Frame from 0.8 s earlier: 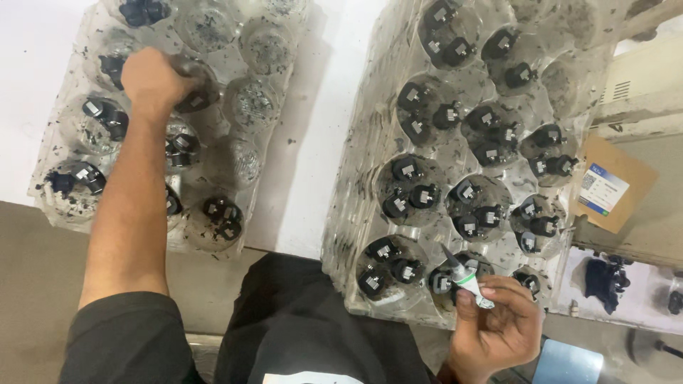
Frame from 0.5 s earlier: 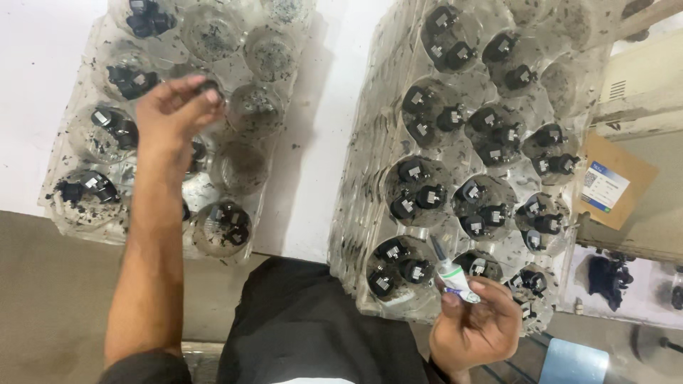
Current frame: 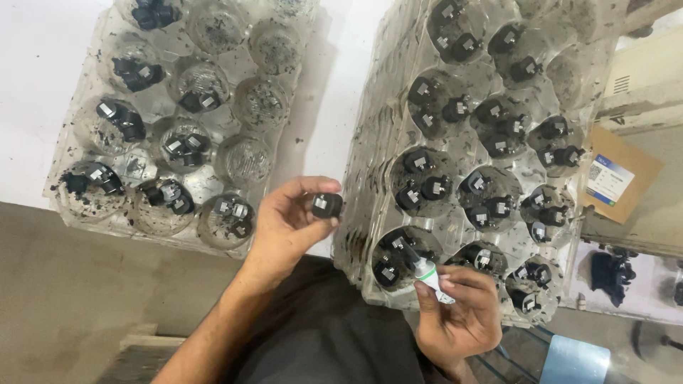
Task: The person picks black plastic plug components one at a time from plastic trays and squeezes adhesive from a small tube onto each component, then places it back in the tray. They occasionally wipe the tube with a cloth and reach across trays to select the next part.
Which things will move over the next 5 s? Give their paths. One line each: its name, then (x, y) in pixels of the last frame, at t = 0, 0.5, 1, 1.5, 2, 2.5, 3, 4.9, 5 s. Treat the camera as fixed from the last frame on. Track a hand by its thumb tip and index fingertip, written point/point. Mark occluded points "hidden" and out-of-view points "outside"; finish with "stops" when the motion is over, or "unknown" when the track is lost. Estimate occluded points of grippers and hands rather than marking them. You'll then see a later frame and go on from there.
small white adhesive tube: (428, 275) (439, 293) (443, 298) (446, 307) (447, 313) (459, 324) (457, 330) (611, 281) (593, 280)
black plastic plug component: (327, 205) (374, 249) (392, 258) (397, 263) (394, 266) (412, 296) (409, 299) (520, 72) (520, 72)
left hand: (335, 222)/(335, 188) (385, 264)/(386, 229) (391, 273)/(398, 238) (398, 283)/(405, 245) (402, 289)/(407, 248) (407, 313)/(421, 278) (405, 314)/(421, 285) unknown
right hand: (420, 281)/(449, 283) (429, 294)/(460, 298) (438, 292)/(461, 301) (442, 299)/(464, 310) (440, 306)/(462, 315) (451, 323)/(480, 330) (451, 325)/(479, 335) (607, 297)/(628, 288) (594, 289)/(610, 285)

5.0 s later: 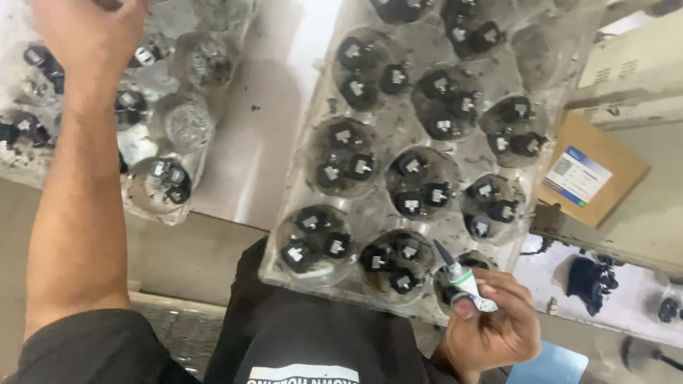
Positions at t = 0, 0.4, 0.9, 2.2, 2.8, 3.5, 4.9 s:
small white adhesive tube: (464, 282) (348, 255) (307, 261) (234, 297) (240, 304) (255, 318) (494, 344)
black plastic plug component: (18, 102) (18, 102) outside (138, 260) (157, 260) (192, 286) (411, 169)
left hand: (126, 2)/outside (78, 117)/(60, 96) (71, 110)/(54, 88) (202, 269)/(201, 224) (216, 275)/(218, 228) (224, 297)/(248, 254) (397, 169)/(412, 131)
right hand: (458, 292)/(486, 289) (342, 255)/(371, 263) (300, 262)/(319, 272) (241, 289)/(245, 309) (248, 297)/(251, 319) (250, 317)/(279, 330) (491, 346)/(515, 364)

